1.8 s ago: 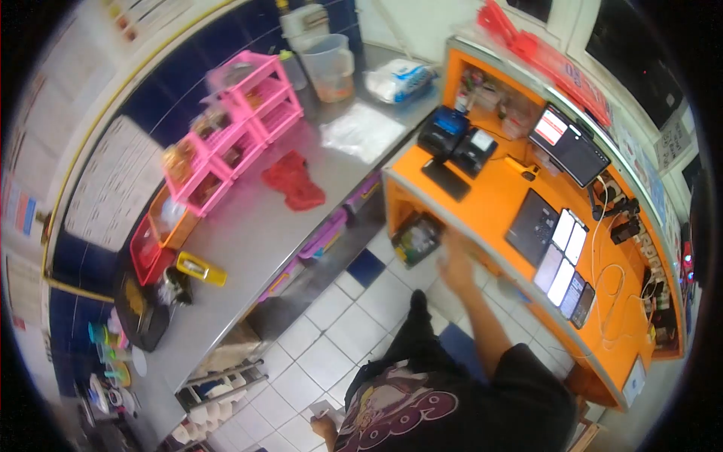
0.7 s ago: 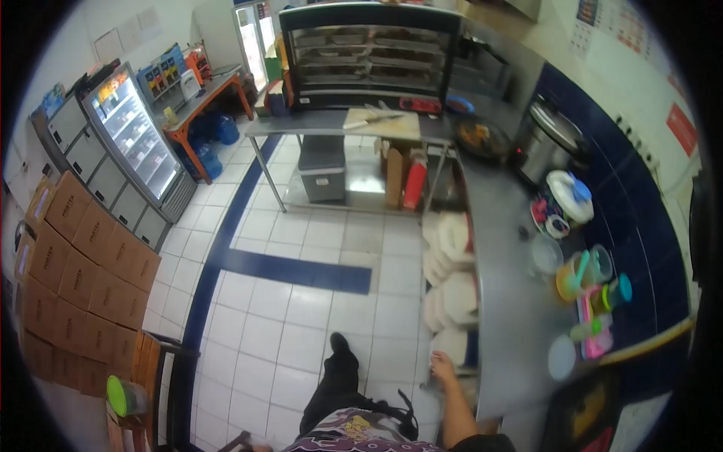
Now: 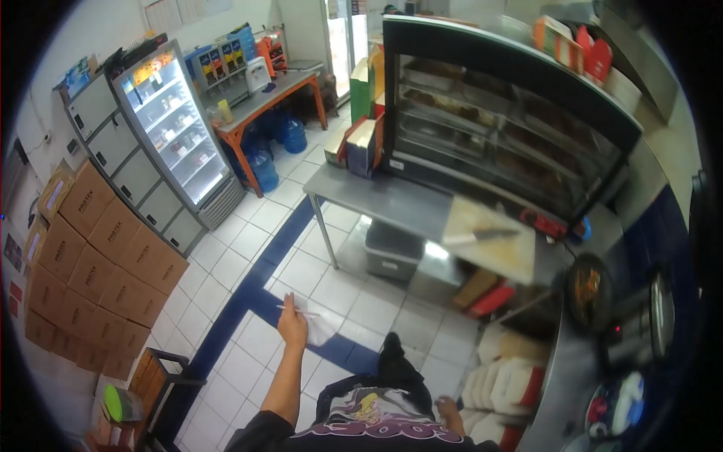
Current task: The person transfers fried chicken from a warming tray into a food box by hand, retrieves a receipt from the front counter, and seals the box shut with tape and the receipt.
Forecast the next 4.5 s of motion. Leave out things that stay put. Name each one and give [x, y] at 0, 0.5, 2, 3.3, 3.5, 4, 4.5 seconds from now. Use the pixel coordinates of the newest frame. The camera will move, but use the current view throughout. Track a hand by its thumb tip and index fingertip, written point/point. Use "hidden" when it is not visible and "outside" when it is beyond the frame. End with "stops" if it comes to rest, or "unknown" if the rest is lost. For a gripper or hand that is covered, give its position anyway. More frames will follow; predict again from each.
white paper receipt with thin stick: [314, 324] [302, 172] [401, 166] [382, 193] [400, 190] [460, 213] [496, 219]
printed paper food box: [363, 88] [363, 88] [437, 158] [585, 381] stops
sliding glass warmer door: [544, 153] [544, 153] [544, 153] [545, 163] [528, 155] [475, 115] [475, 115]
white-handled knife: [480, 236] [480, 236] [480, 236] [480, 236] [480, 236] [480, 236] [495, 218]
left hand: [297, 308]/[291, 293] [300, 140]/[298, 134] [418, 138]/[422, 149] [396, 175]/[393, 180] [422, 180]/[420, 183] [476, 204]/[472, 205] [511, 211]/[503, 213]
right hand: [433, 400]/[439, 396] [402, 161]/[402, 155] [430, 169]/[462, 175] [580, 174]/[590, 181] [553, 170]/[564, 170] [524, 201]/[524, 207] [535, 206]/[531, 212]

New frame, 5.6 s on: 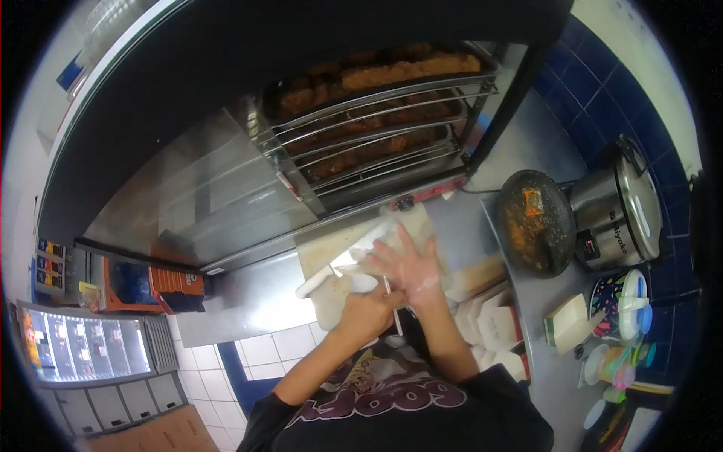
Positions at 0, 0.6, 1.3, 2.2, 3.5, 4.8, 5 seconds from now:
white paper receipt with thin stick: [364, 287] [370, 340] [358, 295] [383, 304] [386, 310] stops
metal tray of fried chicken: [373, 156] [373, 156] [393, 183] [397, 203] [397, 210] stops
left hand: [388, 306]/[398, 298] [383, 300]/[378, 295] [348, 241]/[350, 242] [381, 259]/[384, 267] [380, 272]/[381, 280] stops
right hand: [433, 234]/[394, 227] [436, 141]/[431, 144] [397, 240]/[381, 245] [397, 229]/[393, 209] [442, 228]/[447, 207] [437, 184]/[453, 157] [439, 183]/[447, 156]

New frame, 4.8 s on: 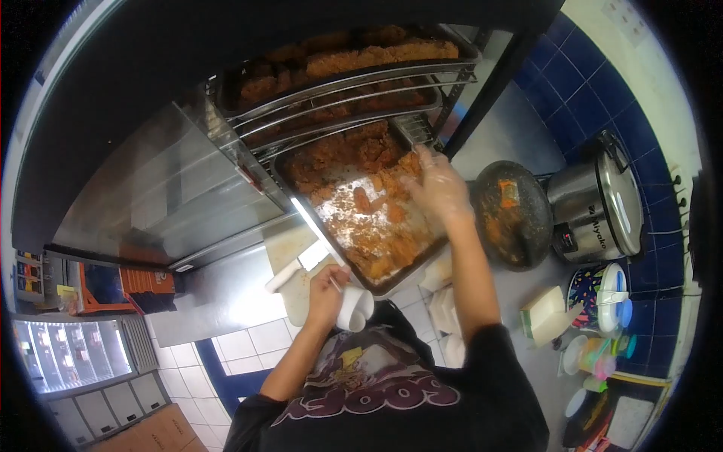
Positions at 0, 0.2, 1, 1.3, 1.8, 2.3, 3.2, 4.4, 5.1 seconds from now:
fried chicken piece: hidden hidden hidden hidden hidden hidden [376, 156] [548, 297] [548, 297]
fried chicken piece: hidden hidden hidden hidden hidden hidden hidden [353, 167] [327, 160]
right hand: [408, 176]/[425, 147] [410, 174]/[420, 146] [434, 202]/[446, 192] [399, 200]/[417, 178] [441, 174]/[426, 167] [435, 192]/[430, 183] [374, 169]/[366, 146] [461, 192]/[462, 180] [339, 164]/[318, 152]

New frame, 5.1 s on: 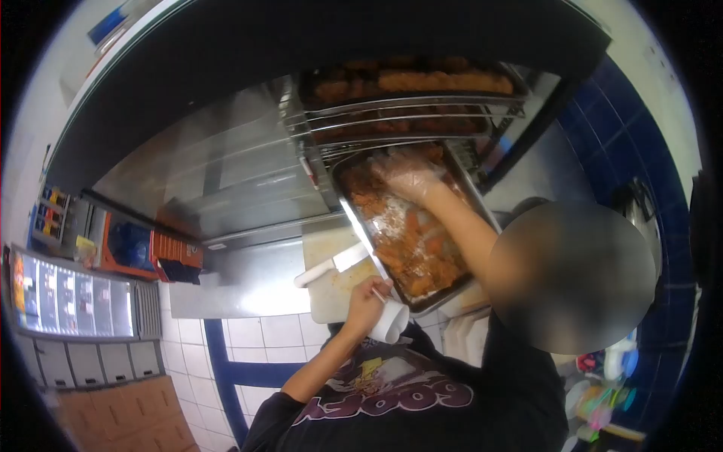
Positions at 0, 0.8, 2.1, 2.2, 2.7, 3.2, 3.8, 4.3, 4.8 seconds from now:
metal tray of fried chicken: [409, 224] [433, 225] [418, 223] [417, 222] [421, 224] [421, 222] [423, 223] [427, 224] [430, 223]
fried chicken piece: [382, 172] [520, 240] [473, 237] [471, 236] [464, 232] hidden hidden hidden hidden
fried chicken piece: hidden hidden hidden [440, 273] [438, 268] [468, 240] [479, 241] [562, 326] [554, 343]
left hand: [391, 280]/[390, 290] [389, 282]/[388, 290] [393, 282]/[392, 288] [392, 282]/[391, 289] [391, 277]/[391, 285] [389, 277]/[390, 284] [390, 278]/[389, 285] [379, 276]/[378, 281] [385, 274]/[383, 278]
right hand: [391, 177]/[373, 162] [515, 237]/[505, 228] [466, 245]/[486, 232] [467, 243]/[486, 227] [454, 277]/[440, 258] [487, 228]/[469, 228] [487, 243]/[476, 234] [570, 317]/[568, 317] [538, 337]/[543, 332]

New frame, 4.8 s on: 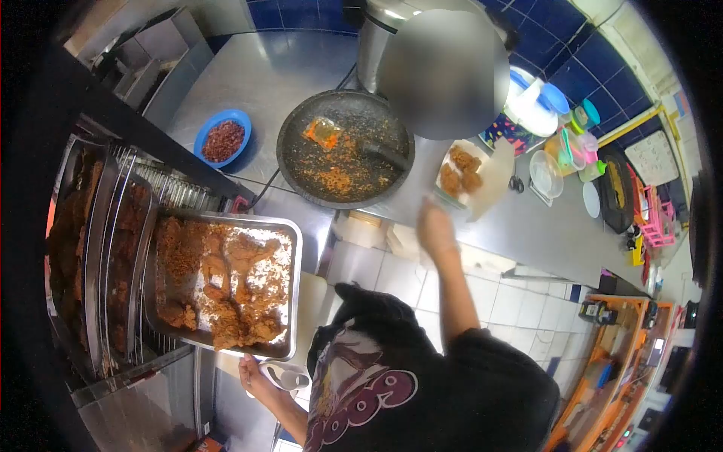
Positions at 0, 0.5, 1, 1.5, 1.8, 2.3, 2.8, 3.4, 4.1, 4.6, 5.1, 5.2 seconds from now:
metal tray of fried chicken: [224, 282] [228, 283] [214, 299] [209, 303] [214, 302] [207, 304] [214, 295] [225, 279] [223, 280] [215, 294] [210, 301] [211, 299]
fried chicken piece: [177, 314] [177, 314] [177, 314] [177, 314] [177, 314] [164, 323] [228, 305] [468, 168] [464, 172] stops
fried chicken piece: hidden hidden hidden hidden hidden hidden hidden [263, 326] [263, 326] [263, 326] [256, 318] [260, 309]
right hand: [428, 210]/[429, 199] [463, 165]/[464, 166] [235, 319]/[219, 307] [217, 354]/[202, 325] [167, 314]/[160, 285] [145, 325]/[155, 316] [201, 296]/[200, 291] [461, 167]/[474, 164] [442, 164]/[453, 162] [266, 332]/[255, 312] [250, 326]/[248, 309] [248, 311]/[244, 297]

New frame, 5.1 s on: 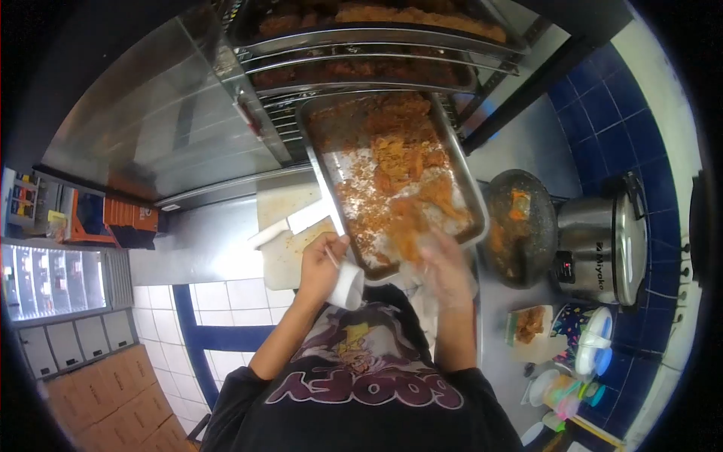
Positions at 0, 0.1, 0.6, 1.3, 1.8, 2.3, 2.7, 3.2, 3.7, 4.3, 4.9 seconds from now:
fried chicken piece: [407, 240] [426, 242] [414, 238] [462, 243] [422, 248] [396, 252] [396, 248] [546, 317] [559, 325] [569, 321] [539, 335]
left hand: [347, 238]/[348, 247] [347, 237]/[348, 247] [341, 237]/[342, 241] [345, 238]/[344, 244] [344, 236]/[344, 244] [345, 235]/[345, 243] [343, 238]/[343, 242] [338, 234]/[338, 239] [333, 233]/[334, 239] [339, 233]/[337, 239] [340, 235]/[341, 239]
right hand: [415, 243]/[413, 229] [440, 239]/[432, 223] [425, 247]/[412, 222] [492, 253]/[453, 225] [414, 263]/[431, 231] [413, 268]/[421, 254] [403, 263]/[413, 239] [551, 302]/[548, 304] [566, 330]/[563, 322] [569, 326]/[572, 331] [546, 332]/[551, 331]

